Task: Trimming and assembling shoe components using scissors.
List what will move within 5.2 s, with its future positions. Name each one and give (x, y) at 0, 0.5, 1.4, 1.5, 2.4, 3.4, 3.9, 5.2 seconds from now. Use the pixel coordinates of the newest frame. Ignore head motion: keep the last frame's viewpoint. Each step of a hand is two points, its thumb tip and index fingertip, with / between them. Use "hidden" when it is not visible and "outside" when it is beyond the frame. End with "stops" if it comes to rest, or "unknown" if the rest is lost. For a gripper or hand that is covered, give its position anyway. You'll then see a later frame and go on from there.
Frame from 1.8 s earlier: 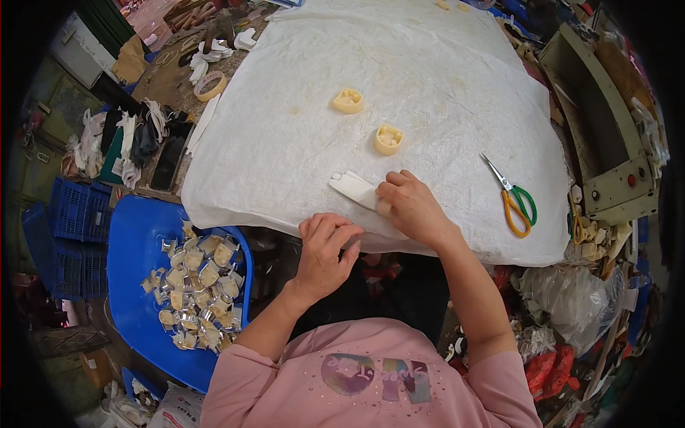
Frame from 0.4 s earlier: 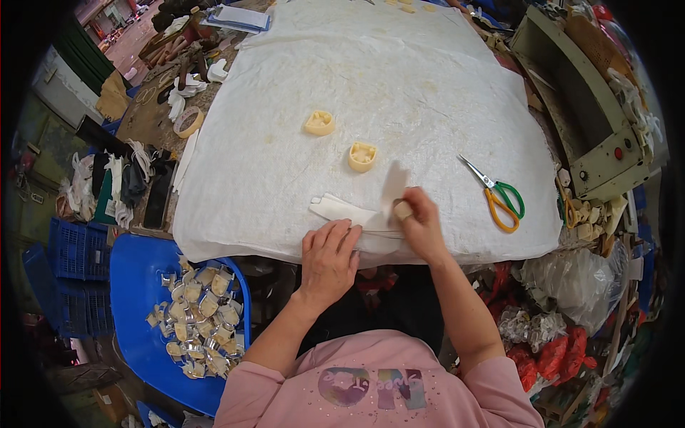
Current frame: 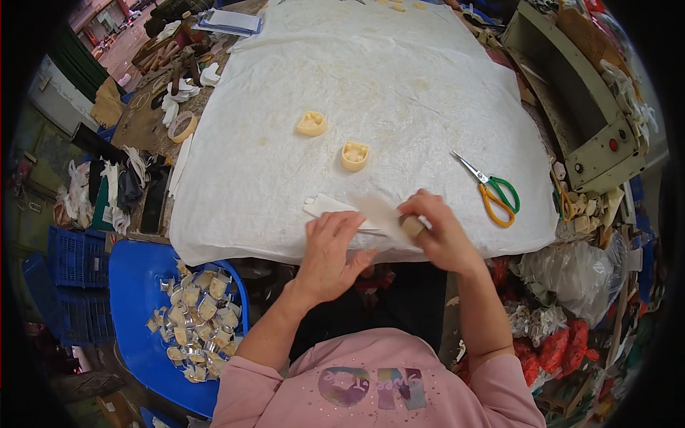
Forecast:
white-backed silver strip: (387, 219) (299, 213) (311, 189) (307, 191) (291, 196) (285, 196) (293, 203) (368, 258)
cream plastic shoe heel: (354, 155) (354, 155) (413, 162) (426, 177) (434, 183) (435, 184) (464, 193) (405, 266)
left hand: (364, 246)/(362, 219) (302, 212)/(316, 197) (306, 188)/(317, 178) (306, 190)/(317, 179) (289, 198)/(299, 186) (284, 197)/(293, 185) (284, 205)/(301, 187) (369, 259)/(389, 236)
right hand: (412, 226)/(399, 215) (391, 192)/(385, 172) (419, 176)/(412, 154) (433, 188)/(427, 164) (436, 192)/(439, 175) (437, 193)/(442, 176) (465, 203)/(476, 183) (405, 268)/(418, 257)

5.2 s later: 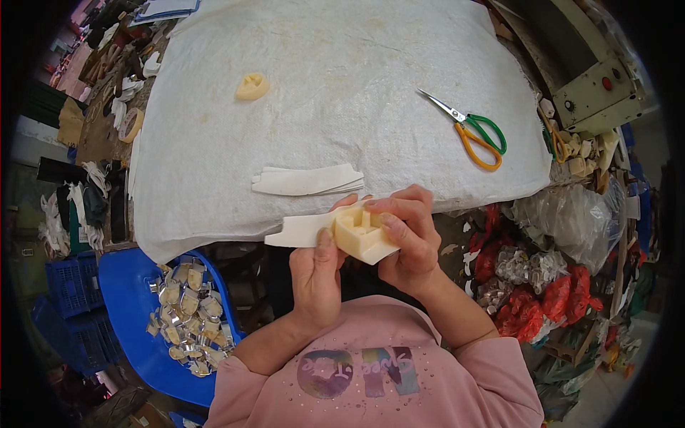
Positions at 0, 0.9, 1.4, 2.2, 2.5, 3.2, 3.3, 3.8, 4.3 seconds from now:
white-backed silver strip: (319, 228) (339, 225) (341, 227) (335, 245) (340, 222) (342, 235) (346, 235) (347, 241) (353, 249)
cream plastic shoe heel: (364, 233) (357, 222) (355, 220) (347, 239) (350, 231) (350, 244) (353, 244) (359, 252) (365, 260)
left hand: (319, 230)/(344, 197) (329, 231)/(336, 218) (317, 230)/(334, 206) (333, 238)/(361, 233) (332, 247)/(324, 223) (333, 241)/(333, 238) (339, 244)/(338, 239) (342, 255)/(341, 237) (361, 246)/(351, 246)
right hand: (368, 234)/(376, 221) (373, 243)/(360, 235) (367, 237)/(357, 222) (368, 250)/(349, 242) (368, 242)/(356, 227) (376, 252)/(358, 242) (377, 253)/(360, 242) (372, 258)/(360, 240) (380, 261)/(364, 249)

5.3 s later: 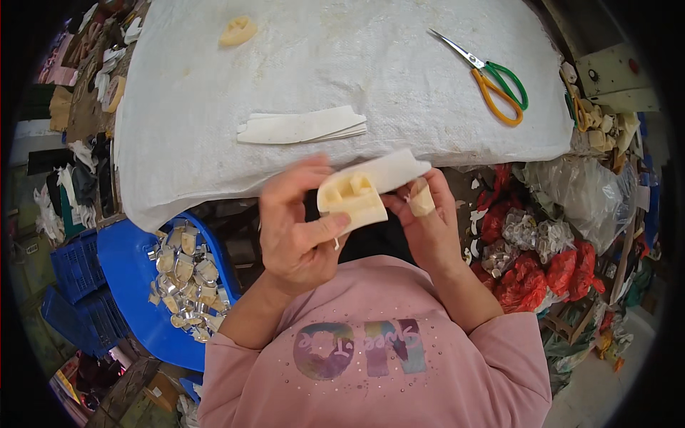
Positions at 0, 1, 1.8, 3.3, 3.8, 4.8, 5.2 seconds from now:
white-backed silver strip: (380, 172) (382, 203) (351, 191) (361, 219) (344, 173) (348, 178) (349, 170)
cream plastic shoe heel: (351, 201) (365, 204) (375, 198) (381, 190) (356, 203) (358, 206) (348, 200)
left hand: (352, 214)/(344, 214) (361, 214)/(350, 214) (372, 196)/(362, 185) (365, 240)/(364, 165) (345, 189)/(353, 153) (343, 181)/(346, 149) (317, 168)/(344, 156)
right hand: (419, 181)/(401, 167) (404, 179)/(391, 164) (389, 189)/(383, 171) (387, 218)/(396, 138) (365, 226)/(378, 148) (361, 199)/(346, 166) (371, 200)/(342, 166)

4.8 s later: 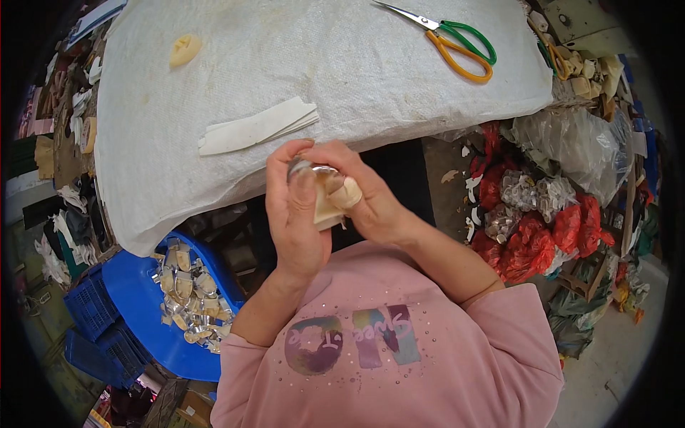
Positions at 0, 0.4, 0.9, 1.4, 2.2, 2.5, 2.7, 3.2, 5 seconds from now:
white-backed silver strip: (308, 169) (306, 161) (302, 167) (306, 204) (345, 208) (335, 195) (332, 193) (325, 151) (328, 128)
cream plastic shoe heel: (323, 196) (310, 191) (308, 177) (315, 178) (337, 184) (326, 172) (326, 170) (321, 157) (352, 114)
green and orange scissors: (439, 31) (439, 31) (439, 31) (439, 31) (439, 31) (439, 31) (439, 31) (439, 31) (433, 160)
left hand: (298, 173)/(305, 139) (274, 165)/(301, 147) (298, 184)/(281, 123) (321, 193)/(302, 143) (347, 190)/(323, 160) (335, 174)/(317, 139) (331, 168)/(314, 138) (329, 169)/(298, 119) (344, 140)/(351, 90)
right hand: (325, 188)/(305, 157) (334, 188)/(300, 157) (328, 201)/(338, 125) (345, 142)/(326, 150) (342, 155)/(323, 153) (352, 147)/(323, 142) (335, 161)/(326, 128) (357, 158)/(338, 124) (427, 191)/(402, 168)

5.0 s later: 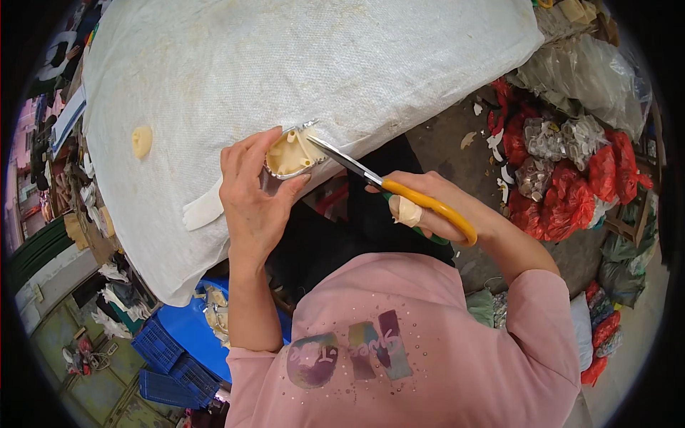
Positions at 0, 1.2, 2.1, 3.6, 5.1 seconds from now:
green and orange scissors: (383, 185) (371, 188) (376, 193) (436, 137) (370, 16)
left hand: (297, 181)/(278, 133) (298, 178)/(276, 134) (299, 178)/(276, 135) (289, 178)/(279, 129) (285, 174)/(269, 127)
right hand: (395, 211)/(368, 188) (365, 218)/(356, 193) (376, 228)/(359, 196) (440, 172)/(432, 129) (353, 49)/(343, 1)

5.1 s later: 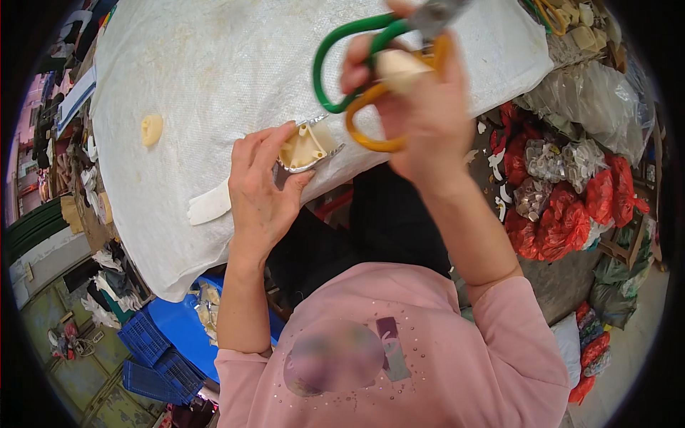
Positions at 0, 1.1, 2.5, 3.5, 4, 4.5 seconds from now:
white-backed silver strip: (285, 172) (215, 248) hidden hidden hidden hidden
cream plastic shoe heel: (302, 148) (214, 230) hidden hidden hidden hidden
green and orange scissors: (412, 37) (416, 23) (352, 43) stops
white-backed silver strip: (213, 202) (213, 202) (203, 214) (231, 50) (162, 252) (158, 235)
left hand: (298, 176)/(289, 128) (228, 242)/(196, 224) (233, 260)/(215, 253) (239, 218)/(230, 204) (182, 239)/(215, 226) (167, 232)/(169, 201)
right hand: (385, 64)/(380, 16) (453, 34)/(444, 4) (238, 189)/(238, 186) (298, 28)/(290, 20) (204, 227)/(189, 228) (171, 123)/(150, 119)

